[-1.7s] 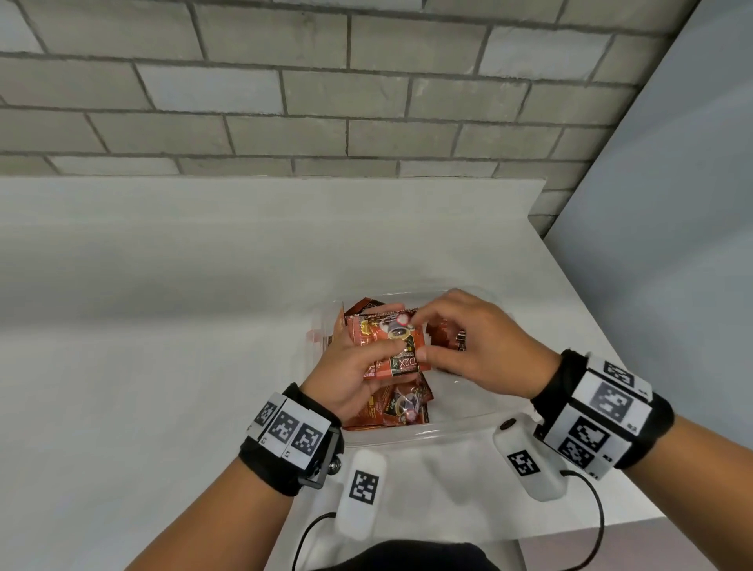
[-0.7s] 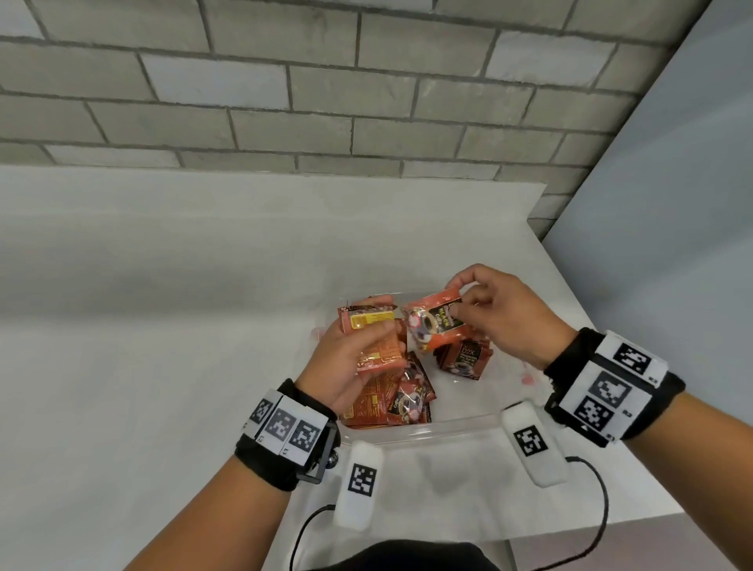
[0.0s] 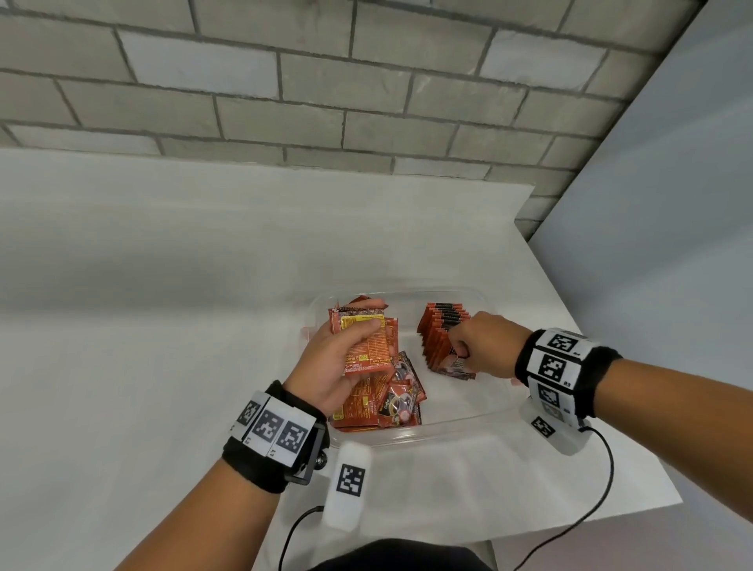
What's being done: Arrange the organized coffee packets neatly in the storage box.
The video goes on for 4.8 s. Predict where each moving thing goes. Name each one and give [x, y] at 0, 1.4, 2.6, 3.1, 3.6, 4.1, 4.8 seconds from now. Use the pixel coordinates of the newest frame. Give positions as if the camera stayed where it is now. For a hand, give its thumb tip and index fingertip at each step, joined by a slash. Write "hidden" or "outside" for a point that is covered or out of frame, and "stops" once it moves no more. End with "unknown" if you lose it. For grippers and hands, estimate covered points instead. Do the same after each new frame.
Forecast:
small stack of orange coffee packets: [364, 339] [358, 339] [386, 330] [395, 324] [387, 335] [378, 334] [377, 333]
orange coffee packet: hidden hidden [428, 342] [441, 359] [464, 358] [463, 369] [459, 366]
left hand: [378, 322]/[386, 300] [373, 322]/[382, 299] [414, 319]/[413, 302] [426, 344]/[427, 297] [412, 323]/[414, 304] [398, 318]/[400, 305] [394, 316]/[399, 305]
right hand: [472, 353]/[470, 356] [466, 357]/[460, 347] [437, 349]/[448, 339] [433, 335]/[424, 315] [467, 344]/[459, 342] [480, 362]/[478, 364] [473, 346]/[472, 350]

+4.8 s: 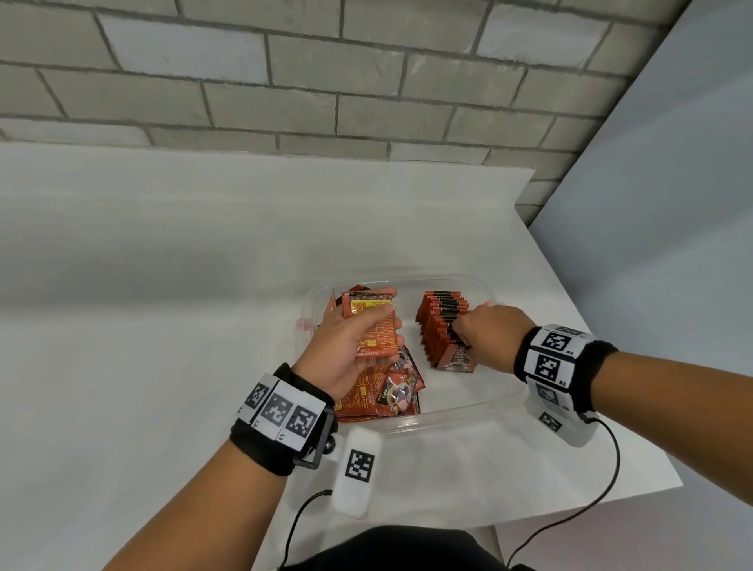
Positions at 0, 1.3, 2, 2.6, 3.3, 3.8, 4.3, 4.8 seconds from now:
small stack of orange coffee packets: [373, 323] [398, 326] [370, 306] [402, 300] [358, 282] [350, 287] [357, 289] [387, 305]
orange coffee packet: hidden [422, 329] [417, 317] [453, 313] [461, 358] [457, 356] [460, 357] [465, 356]
left hand: [390, 305]/[395, 294] [424, 322]/[429, 313] [415, 313]/[419, 292] [442, 313]/[444, 291] [381, 265]/[385, 264] [372, 270]/[377, 269] [377, 274]/[384, 279] [395, 304]/[401, 290]
right hand: [471, 334]/[471, 338] [430, 307]/[424, 291] [434, 336]/[434, 295] [455, 298]/[447, 281] [474, 357]/[474, 355] [475, 351]/[478, 349] [475, 344]/[470, 342] [468, 333]/[473, 320]

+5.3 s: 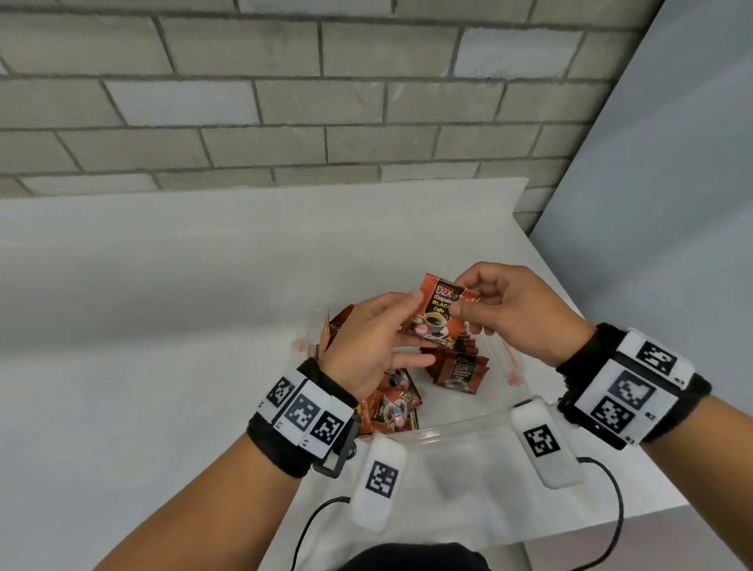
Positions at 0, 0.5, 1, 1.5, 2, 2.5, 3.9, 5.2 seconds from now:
small stack of orange coffee packets: [440, 311] [469, 384] [463, 381] [462, 392] hidden hidden hidden hidden
left hand: [423, 292]/[434, 300] [448, 313]/[463, 331] [442, 322]/[460, 335] [438, 328]/[455, 340] [431, 317]/[448, 332] [436, 310]/[457, 324] [436, 315]/[457, 326] [424, 307]/[452, 324]
right hand: [448, 306]/[450, 299] [477, 368]/[477, 379] [478, 358]/[478, 364] [469, 374]/[469, 380] [462, 398]/[481, 407] [459, 398]/[474, 404] [466, 386]/[468, 396] [471, 325]/[458, 322]

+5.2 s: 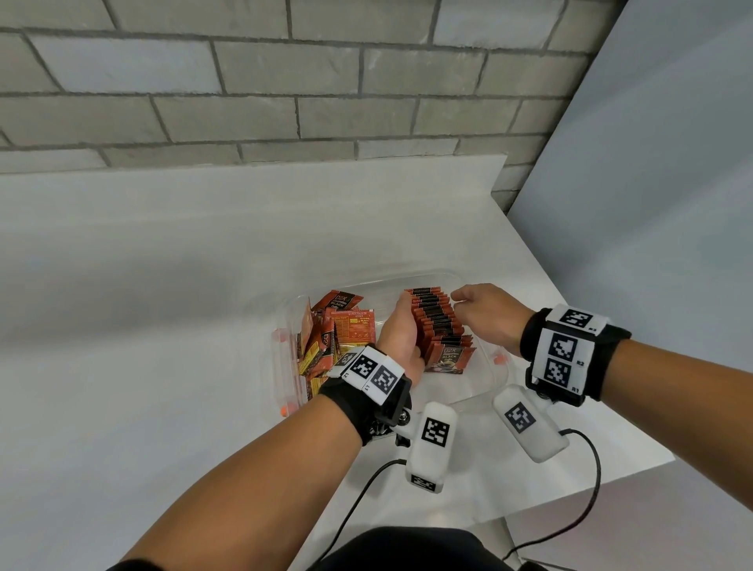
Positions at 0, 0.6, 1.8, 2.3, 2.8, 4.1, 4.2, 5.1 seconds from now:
left hand: [409, 290]/[437, 307] [418, 297]/[444, 309] [421, 299]/[442, 312] [421, 301]/[439, 319] [418, 303]/[438, 322] [422, 302]/[439, 323] [423, 303]/[438, 325] [422, 305]/[447, 323]
right hand: [457, 308]/[444, 305] [462, 318]/[460, 327] [467, 325]/[471, 319] [462, 331]/[464, 312] [461, 336]/[456, 345] [452, 365]/[463, 378] [452, 364]/[462, 377] [451, 352]/[457, 371]

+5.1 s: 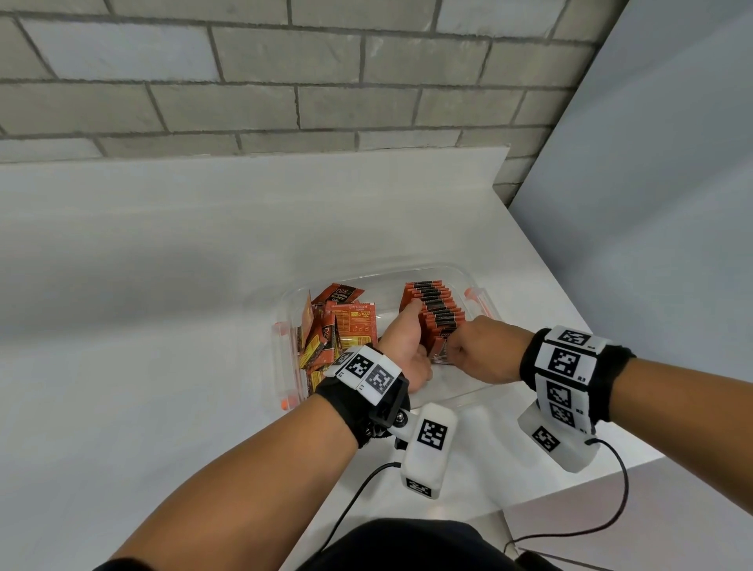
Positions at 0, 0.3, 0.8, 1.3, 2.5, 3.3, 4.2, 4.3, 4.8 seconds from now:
bunch of orange and yellow coffee packets: hidden hidden hidden [350, 330] [315, 332] [389, 308] [248, 332] [250, 334] [246, 338]
few orange and yellow coffee packets: hidden hidden hidden hidden hidden [335, 367] [329, 361] [326, 364] [348, 342]
left hand: [423, 298]/[449, 317] [424, 297]/[440, 316] [412, 296]/[436, 320] [267, 299]/[274, 308] [288, 340]/[284, 325] [256, 293]/[264, 293] [259, 312]/[274, 281] [259, 317]/[272, 283] [255, 315]/[265, 287]
right hand: [452, 346]/[458, 365] [454, 346]/[461, 366] [462, 339]/[459, 354] [394, 367]/[403, 342] [301, 357]/[308, 334] [385, 310]/[381, 296] [331, 377]/[355, 370] [328, 386]/[344, 369] [337, 331]/[345, 331]

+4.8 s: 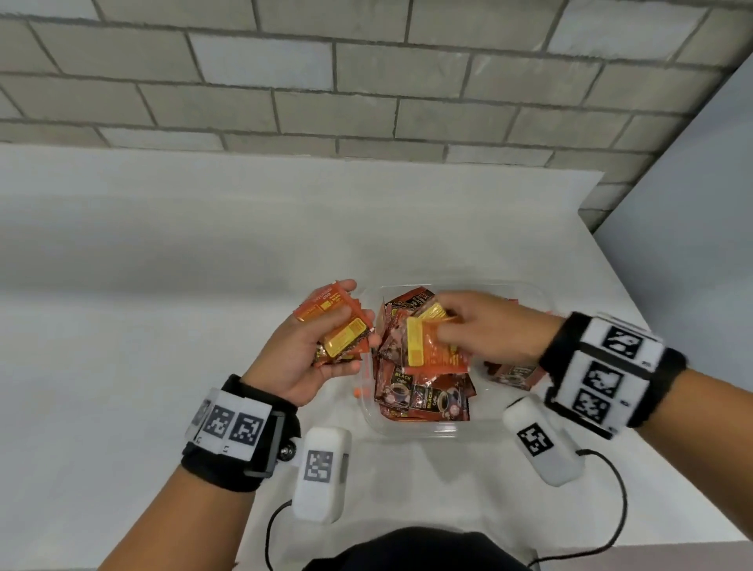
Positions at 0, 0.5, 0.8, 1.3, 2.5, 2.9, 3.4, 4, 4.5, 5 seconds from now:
bunch of orange and yellow coffee packets: [335, 324] [450, 341] [468, 338] [479, 336] [469, 323] [468, 332] [470, 316] [487, 330] [473, 344] [472, 333]
few orange and yellow coffee packets: [432, 343] [467, 344] hidden hidden hidden hidden hidden hidden hidden hidden
left hand: [350, 304]/[358, 280] [465, 321]/[474, 323] [480, 335]/[486, 333] [488, 342]/[471, 312] [446, 315]/[449, 304] [436, 313]/[455, 309] [457, 313]/[460, 298] [485, 290]/[475, 282] [480, 335]/[493, 325] [494, 324]/[506, 320]
right hand: [420, 331]/[425, 333] [455, 325]/[451, 289] [473, 330]/[470, 281] [502, 320]/[492, 298] [503, 311]/[495, 288] [497, 326]/[487, 304] [501, 314]/[485, 301] [485, 320]/[469, 298] [460, 391]/[465, 258] [450, 375]/[451, 260]

